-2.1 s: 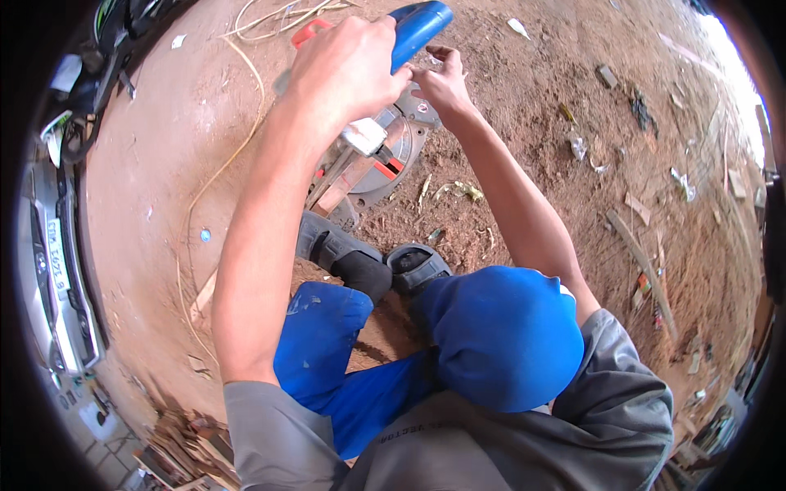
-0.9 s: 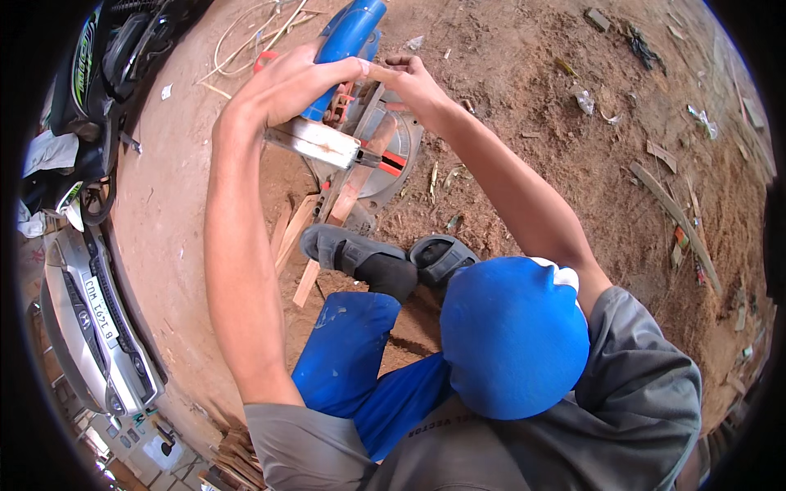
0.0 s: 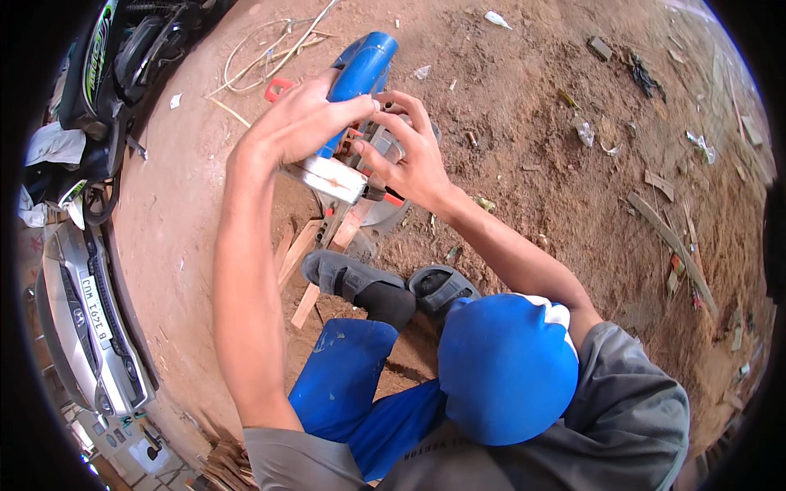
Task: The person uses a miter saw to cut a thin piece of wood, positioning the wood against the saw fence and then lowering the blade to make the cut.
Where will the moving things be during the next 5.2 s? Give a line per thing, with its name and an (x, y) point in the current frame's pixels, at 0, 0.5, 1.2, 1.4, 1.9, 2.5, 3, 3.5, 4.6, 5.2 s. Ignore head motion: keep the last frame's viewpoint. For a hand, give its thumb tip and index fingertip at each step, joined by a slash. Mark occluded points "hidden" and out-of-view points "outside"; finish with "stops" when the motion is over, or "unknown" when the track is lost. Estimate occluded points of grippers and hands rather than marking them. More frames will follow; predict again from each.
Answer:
miter saw with blue handle: (339, 147) (344, 162) (341, 155) (353, 152) (373, 147) (371, 149) (363, 150) stops
left hand: (377, 107)/(360, 95) (376, 116)/(358, 102) (435, 145)/(418, 132) (445, 144)/(435, 136) (467, 151)/(456, 140) (467, 153)/(457, 139) (456, 153)/(442, 133) (460, 151)/(446, 134) (462, 147)/(445, 132) (466, 148)/(441, 132)
right hand: (362, 153)/(366, 118) (366, 152)/(365, 135) (425, 155)/(430, 133) (435, 157)/(439, 135) (446, 175)/(447, 152) (446, 181)/(446, 155) (444, 181)/(442, 155) (441, 183)/(439, 154) (442, 190)/(437, 158) (446, 193)/(439, 159)

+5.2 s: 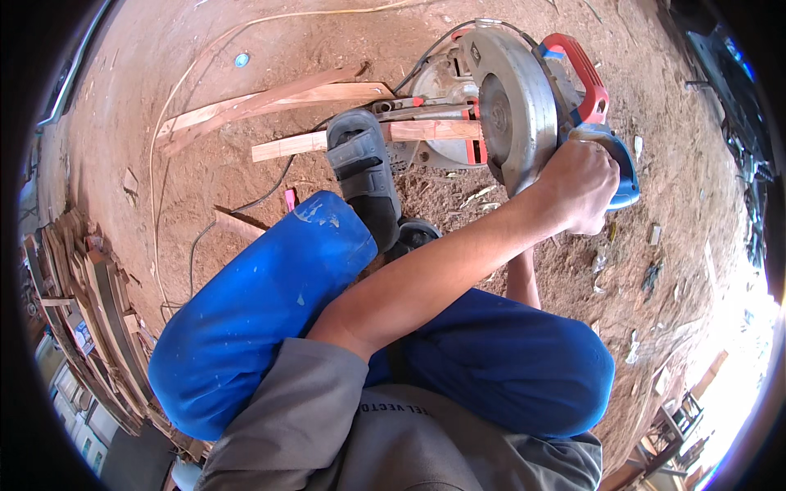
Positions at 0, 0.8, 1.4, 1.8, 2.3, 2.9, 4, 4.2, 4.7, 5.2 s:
miter saw with blue handle: (528, 110) (527, 111) (531, 109) (528, 109) (528, 111) (544, 102) (544, 106) (546, 106) (542, 106) (545, 116)
thin pale wood strip with marks: (389, 131) (389, 131) (389, 131) (389, 131) (389, 131) (375, 133) stops
left hand: (591, 208)/(590, 179) (593, 206)/(592, 181) (594, 207)/(596, 171) (591, 206)/(594, 174) (595, 205)/(598, 171) (476, 152)/(473, 131) (460, 134)/(469, 123) (461, 135)/(467, 122) (464, 135)/(465, 120) (468, 141)/(470, 117)
right hand: (513, 195)/(535, 171) (510, 203)/(531, 175) (510, 209)/(529, 179) (515, 213)/(534, 182) (519, 207)/(545, 175) (519, 180)/(572, 137) (532, 171)/(577, 141) stops

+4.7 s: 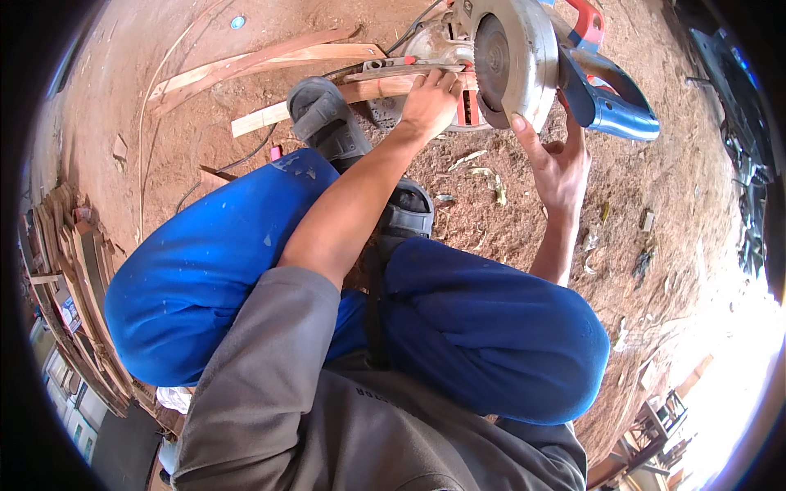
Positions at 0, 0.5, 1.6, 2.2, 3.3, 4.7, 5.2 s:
left hand: (455, 99)/(457, 85) (459, 105)/(463, 82) (431, 113)/(436, 84) (428, 115)/(440, 87) (439, 128)/(450, 88) (337, 116)/(336, 79) (384, 239)/(381, 230)
right hand: (516, 118)/(566, 97) (516, 120)/(565, 101) (508, 120)/(562, 89) (510, 123)/(557, 103) (517, 126)/(560, 116) (521, 128)/(564, 109) (513, 134)/(554, 123)

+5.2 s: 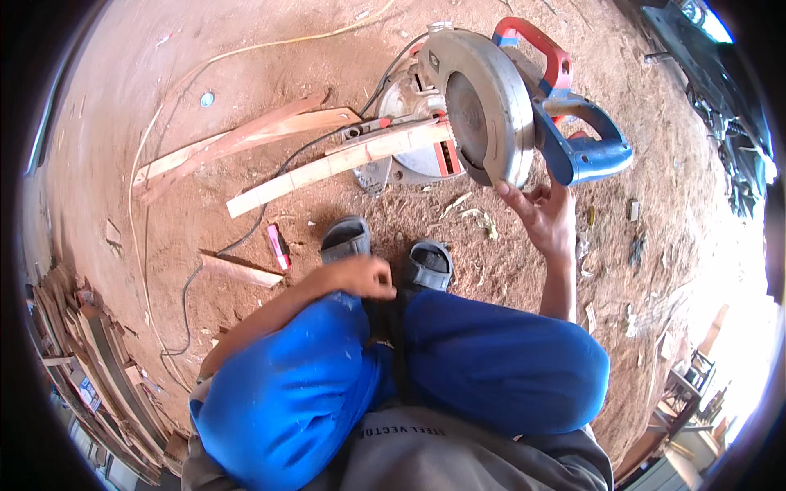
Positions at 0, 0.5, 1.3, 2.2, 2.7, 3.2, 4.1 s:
miter saw with blue handle: (510, 108) (511, 111) (502, 115) (494, 133) (502, 128) (493, 120) (485, 113)
thin pale wood strip with marks: (344, 160) (344, 160) (344, 160) (344, 160) (344, 160) (362, 143) (353, 143)
left hand: (394, 297)/(389, 287) (387, 262)/(388, 257) (414, 266)/(419, 256) (557, 109)/(578, 62) (546, 94)/(545, 78) (546, 90)/(545, 66) (537, 78)/(533, 65)
right hand: (499, 187)/(534, 162) (501, 192)/(538, 158) (495, 194)/(529, 169) (498, 193)/(528, 147) (506, 196)/(535, 149) (514, 178)/(539, 139) (504, 184)/(529, 138)

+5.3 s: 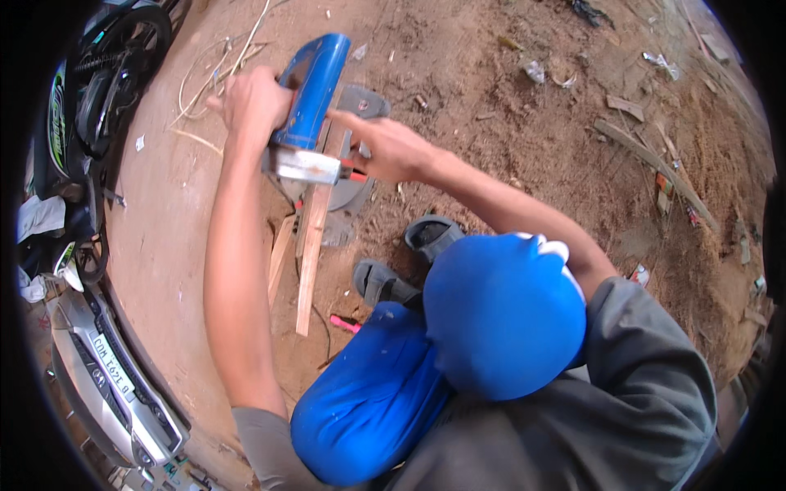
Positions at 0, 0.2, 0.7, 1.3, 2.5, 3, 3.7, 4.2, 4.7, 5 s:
miter saw with blue handle: (307, 137) (305, 140) (300, 133) (297, 139) (297, 139) (297, 139) (286, 147) (285, 145) (294, 143) (298, 141)
left hand: (301, 98)/(277, 82) (304, 99)/(283, 83) (261, 93)/(252, 71) (265, 194)/(267, 193) (412, 281)/(414, 278) (413, 281)/(414, 279) (417, 281)/(417, 280) (416, 281)/(418, 279) (290, 232)/(284, 222) (236, 159)/(226, 146)
right hand: (363, 156)/(328, 109) (358, 166)/(333, 122) (373, 154)/(345, 138) (368, 161)/(333, 129) (379, 160)/(345, 119) (345, 153)/(307, 142) (331, 159)/(290, 115) (320, 158)/(298, 114) (304, 174)/(321, 121) (333, 176)/(305, 126)

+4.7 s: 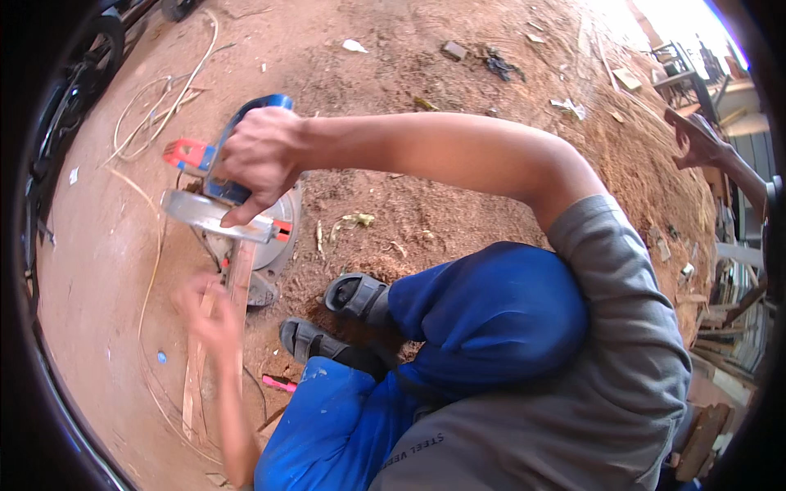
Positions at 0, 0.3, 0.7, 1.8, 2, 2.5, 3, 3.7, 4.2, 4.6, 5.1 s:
miter saw with blue handle: (227, 199) (230, 197) (225, 195) (222, 204) (215, 209) (223, 201) (225, 191) (227, 197) (228, 190) (233, 189) (241, 190)
thin pale wood strip with marks: (239, 282) (239, 282) (239, 282) (239, 282) (239, 282) (239, 282) (239, 282) (247, 305) stops
left hand: (219, 289)/(214, 279) (170, 210)/(161, 195) (189, 223)/(178, 199) (340, 340)/(338, 338) (340, 342)/(337, 340) (342, 340)/(338, 338) (341, 338)/(339, 339) (252, 335)/(226, 332) (255, 337)/(234, 334) stops
right hand: (237, 231)/(251, 178) (263, 233)/(237, 182) (259, 178)/(222, 175) (290, 164)/(233, 154) (283, 168)/(234, 157) (283, 142)/(250, 147) (287, 131)/(257, 138) (292, 140)/(260, 145) (286, 144)/(263, 140) (292, 151)/(271, 143) (305, 157)/(283, 148)

